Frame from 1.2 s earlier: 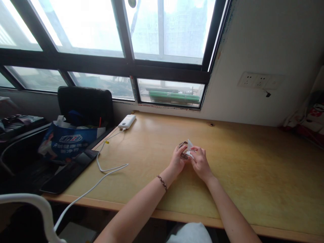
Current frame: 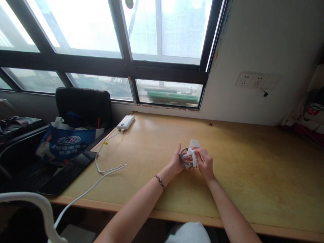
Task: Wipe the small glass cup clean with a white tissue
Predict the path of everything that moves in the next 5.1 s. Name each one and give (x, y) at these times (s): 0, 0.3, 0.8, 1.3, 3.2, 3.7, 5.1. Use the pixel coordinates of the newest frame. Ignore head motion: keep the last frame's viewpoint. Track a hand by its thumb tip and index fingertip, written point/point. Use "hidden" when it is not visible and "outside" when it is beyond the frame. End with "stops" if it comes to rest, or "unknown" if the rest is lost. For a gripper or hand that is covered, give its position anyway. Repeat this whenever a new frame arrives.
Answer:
small glass cup: (187, 159) (189, 162) (186, 155) (184, 150) (184, 151) (210, 142) (231, 142)
white tissue: (193, 152) (190, 154) (190, 150) (184, 154) (188, 174) (206, 158) (232, 155)
left hand: (181, 145)/(190, 154) (183, 147)/(193, 155) (180, 145)/(188, 148) (178, 145)/(181, 146) unknown
right hand: (197, 153)/(192, 152) (193, 153)/(189, 152) (193, 153)/(189, 150) (188, 158)/(184, 152) (186, 161)/(185, 155) (208, 148)/(210, 145) (230, 147)/(232, 145)

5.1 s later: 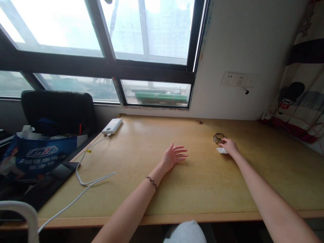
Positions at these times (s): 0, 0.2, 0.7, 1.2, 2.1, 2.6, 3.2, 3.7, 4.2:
white tissue: (222, 151) (214, 151) (185, 153) (187, 152) (184, 148) (185, 149) (186, 150) (185, 153) (186, 154)
left hand: (173, 144)/(184, 148) (179, 147)/(186, 150) (181, 150)/(182, 150) (179, 149)/(180, 150) (176, 148)/(177, 148) (178, 150)/(179, 147) (175, 153)/(179, 153) (181, 151)/(181, 153) (179, 149)/(180, 153)
right hand: (219, 144)/(221, 141) (212, 140)/(213, 140) (196, 146)/(188, 149) (194, 148)/(194, 147) (192, 149)/(192, 150) (193, 150)/(191, 148) (194, 148)/(195, 144) (191, 151)/(193, 143) (192, 149)/(190, 150)

